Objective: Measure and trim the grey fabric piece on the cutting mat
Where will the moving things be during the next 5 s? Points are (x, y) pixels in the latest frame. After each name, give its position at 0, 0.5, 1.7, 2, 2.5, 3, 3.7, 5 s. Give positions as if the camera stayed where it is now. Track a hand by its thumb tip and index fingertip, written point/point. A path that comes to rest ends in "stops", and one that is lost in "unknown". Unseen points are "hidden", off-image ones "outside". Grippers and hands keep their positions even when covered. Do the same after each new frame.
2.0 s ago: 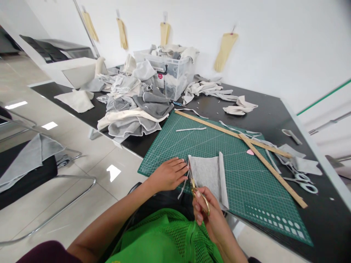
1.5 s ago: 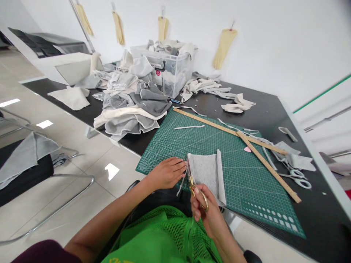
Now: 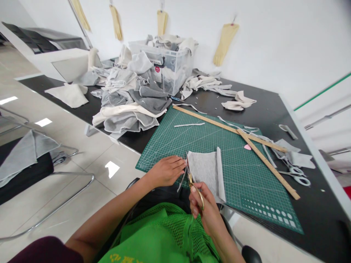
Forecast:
gold-handled scissors: (192, 185) (191, 185) (192, 188) (201, 205) (222, 203) (229, 211) (201, 205) (190, 187)
left hand: (183, 173)/(188, 166) (183, 173)/(188, 166) (184, 173)/(187, 166) (187, 180)/(193, 162) (186, 176)/(188, 163) (182, 180)/(187, 172) (180, 180)/(184, 171) (178, 179)/(183, 167)
right hand: (192, 187)/(192, 192) (191, 187)/(191, 191) (193, 189)/(192, 194) (207, 213)/(202, 214) (228, 203)/(224, 209) (235, 213)/(227, 211) (204, 212)/(202, 216) (191, 190)/(192, 194)

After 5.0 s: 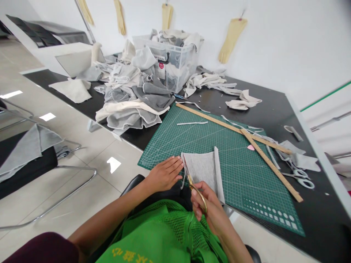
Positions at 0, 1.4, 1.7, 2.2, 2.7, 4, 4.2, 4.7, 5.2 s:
right hand: (193, 189)/(194, 192) (188, 190)/(189, 192) (188, 190)/(189, 192) (188, 191)/(189, 192) (188, 190)/(189, 192) (186, 184)/(188, 187) (188, 183)/(189, 186) stops

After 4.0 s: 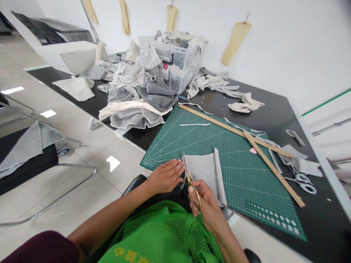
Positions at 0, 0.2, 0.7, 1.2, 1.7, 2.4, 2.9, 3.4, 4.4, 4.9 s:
right hand: (190, 186)/(191, 188) (191, 185)/(192, 188) (190, 185)/(192, 187) (192, 184)/(192, 187) (189, 183)/(191, 187) (188, 181)/(191, 185) (189, 182)/(191, 185) (189, 179)/(191, 183) (188, 181)/(190, 183) (189, 181)/(192, 183)

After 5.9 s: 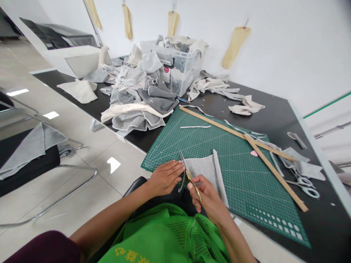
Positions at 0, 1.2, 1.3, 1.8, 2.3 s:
gold-handled scissors: (191, 179) (191, 179) (191, 179) (190, 180) (213, 174)
left hand: (179, 179)/(186, 169) (179, 181)/(186, 169) (179, 181)/(186, 169) (180, 179)/(186, 168) (192, 181)/(192, 167)
right hand: (189, 182)/(192, 185) (191, 179)/(193, 185) (190, 180)/(192, 186) (188, 184)/(192, 186) (211, 180)/(212, 180)

